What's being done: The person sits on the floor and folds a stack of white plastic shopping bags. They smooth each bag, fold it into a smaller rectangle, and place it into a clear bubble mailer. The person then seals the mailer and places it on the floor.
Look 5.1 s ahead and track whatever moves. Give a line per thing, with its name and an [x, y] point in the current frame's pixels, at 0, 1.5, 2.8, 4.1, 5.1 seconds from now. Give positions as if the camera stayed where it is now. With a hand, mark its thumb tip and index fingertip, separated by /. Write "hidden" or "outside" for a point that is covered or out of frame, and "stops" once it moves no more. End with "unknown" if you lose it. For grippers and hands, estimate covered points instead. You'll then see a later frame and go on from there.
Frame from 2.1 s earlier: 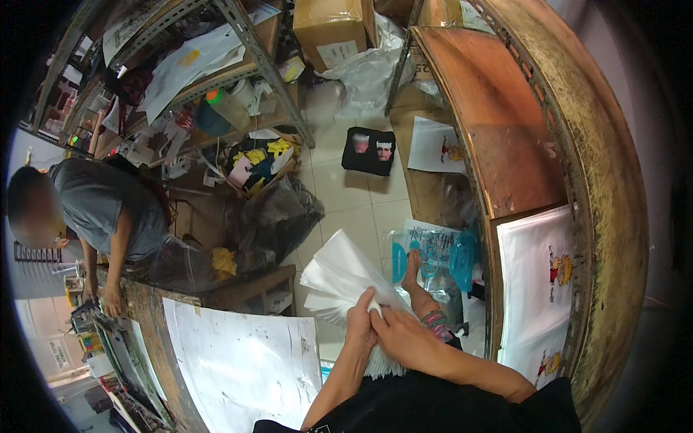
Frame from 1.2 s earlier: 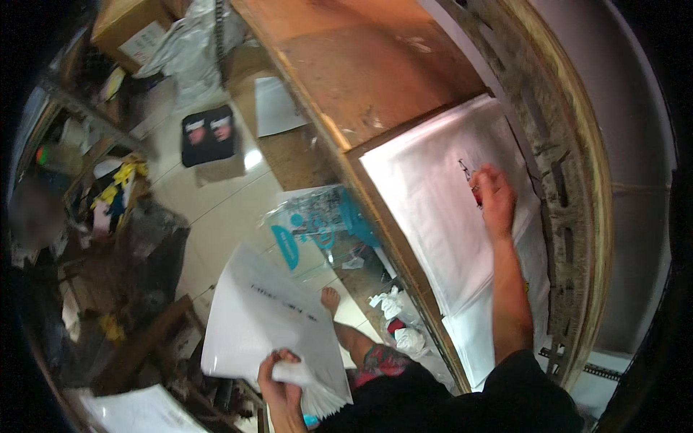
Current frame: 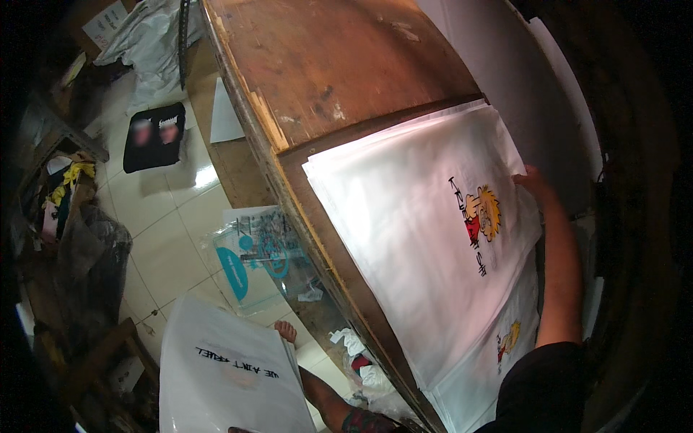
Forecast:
stack of white plastic bags with cartoon print: [233, 373] outside outside outside [222, 344]
left hand: outside/[236, 431] outside outside outside [265, 374]/[263, 371]
right hand: [512, 180]/[518, 166] outside outside [313, 428]/[306, 425] [282, 363]/[276, 362]

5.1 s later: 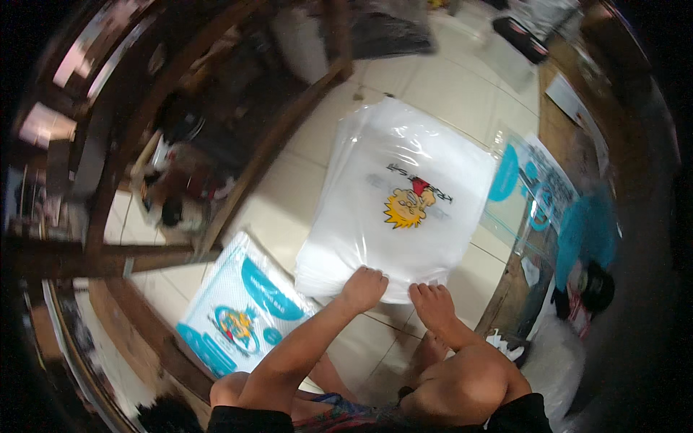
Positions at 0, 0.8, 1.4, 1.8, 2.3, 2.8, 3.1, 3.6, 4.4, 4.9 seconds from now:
stack of white plastic bags with cartoon print: [398, 200] [385, 211] [380, 244] [378, 243] [382, 244] [376, 242] [379, 250] [389, 237] [384, 262] [348, 291]
left hand: [378, 287]/[379, 283] [383, 308]/[376, 302] [346, 312]/[345, 310] [349, 318]/[347, 318] [349, 308]/[357, 313] [350, 307]/[356, 311] [349, 310]/[354, 311] [373, 294]/[373, 293] [360, 293]/[363, 296] [343, 299]/[353, 310]
right hand: [419, 299]/[416, 290] [419, 300]/[418, 295] [418, 229]/[424, 200] [422, 178]/[419, 154] [437, 177]/[422, 156] [432, 175]/[410, 156] [439, 186]/[427, 175] [444, 181]/[442, 168] [417, 234]/[412, 210] [387, 352]/[374, 299]

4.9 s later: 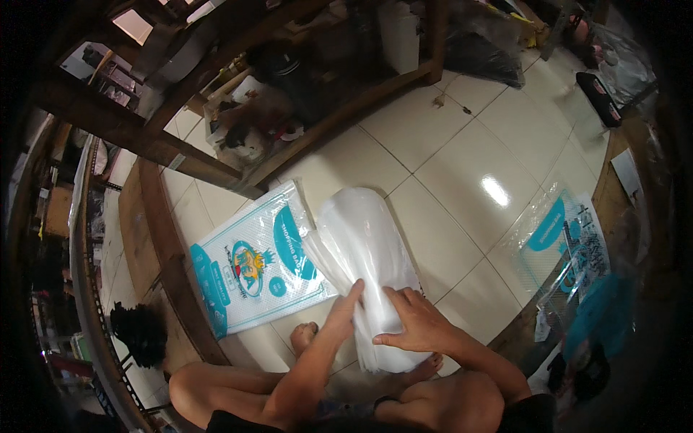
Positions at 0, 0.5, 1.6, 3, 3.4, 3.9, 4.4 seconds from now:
stack of white plastic bags with cartoon print: [368, 271] [382, 275] [379, 284] [380, 257] [427, 248] [406, 224] [409, 239]
left hand: [360, 277]/[365, 292] [358, 289]/[356, 299] [355, 288]/[351, 307] [384, 287]/[365, 263] [394, 297]/[393, 276] [390, 281]/[378, 268] [390, 297]/[390, 260]
right hand: [379, 342]/[389, 288] [404, 277]/[427, 239] [423, 267]/[426, 253] [395, 278]/[415, 238] [442, 306]/[461, 249] [402, 330]/[437, 214] [362, 317]/[383, 215]

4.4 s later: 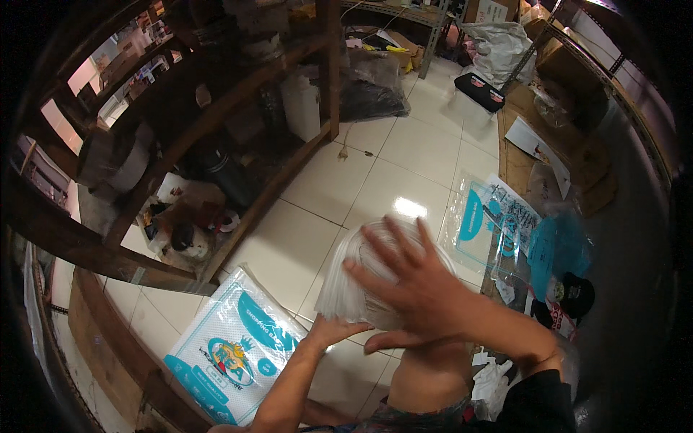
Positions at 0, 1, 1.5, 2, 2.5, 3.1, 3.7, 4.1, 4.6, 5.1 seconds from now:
stack of white plastic bags with cartoon print: [368, 276] [347, 275] [383, 279] [407, 264] [390, 274] [394, 280] [387, 288] [396, 275] [392, 281] [401, 276]
left hand: [371, 329]/[355, 302] [358, 321]/[348, 318] [375, 322]/[361, 295] [380, 313]/[354, 269] [371, 318]/[359, 282] [365, 312]/[355, 285] [356, 306]/[354, 296] [353, 302]/[350, 289] [356, 295]/[352, 275] [367, 301]/[355, 274]
right hand: [368, 345]/[351, 265] [362, 342]/[345, 259] [355, 249]/[351, 164] [386, 226]/[378, 165] [417, 272]/[422, 183] [405, 284]/[409, 196] [327, 256]/[328, 195] [382, 215]/[381, 145] [418, 300]/[427, 204] [359, 277]/[345, 206]

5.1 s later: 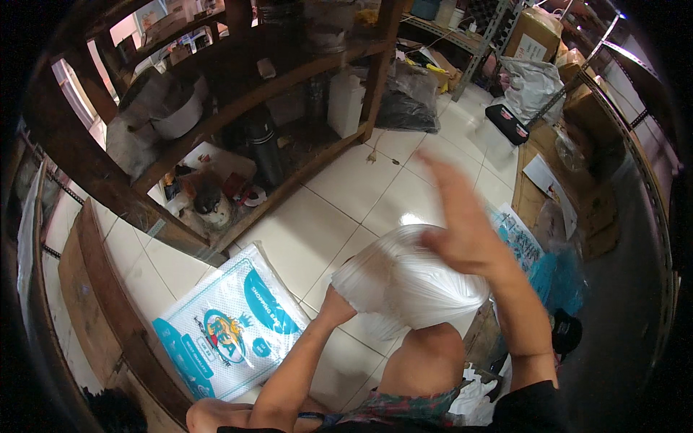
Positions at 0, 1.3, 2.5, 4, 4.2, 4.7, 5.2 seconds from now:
stack of white plastic bags with cartoon print: [409, 281] [403, 282] [417, 266] [394, 278] [395, 276] [392, 278] [391, 281]
left hand: [373, 300]/[367, 272] [354, 299]/[355, 281] [382, 291]/[377, 273] [332, 255]/[329, 256] stops
right hand: [382, 269]/[380, 203] [441, 289]/[458, 204] [411, 305]/[425, 294] [448, 294]/[452, 288] [435, 280]/[439, 271] [382, 292]/[384, 285] [478, 288]/[486, 280]

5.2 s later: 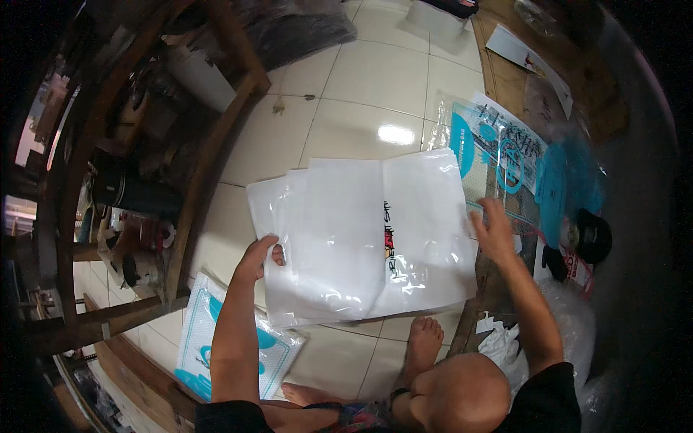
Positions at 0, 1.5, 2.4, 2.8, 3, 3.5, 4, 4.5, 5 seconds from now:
right hand: [472, 219]/[480, 205] [400, 250]/[404, 219] [321, 281]/[303, 279] [356, 260]/[344, 261] [422, 241]/[412, 240] [334, 259]/[313, 257] [316, 264]/[306, 265] [391, 259]/[385, 257] [477, 238]/[484, 214]

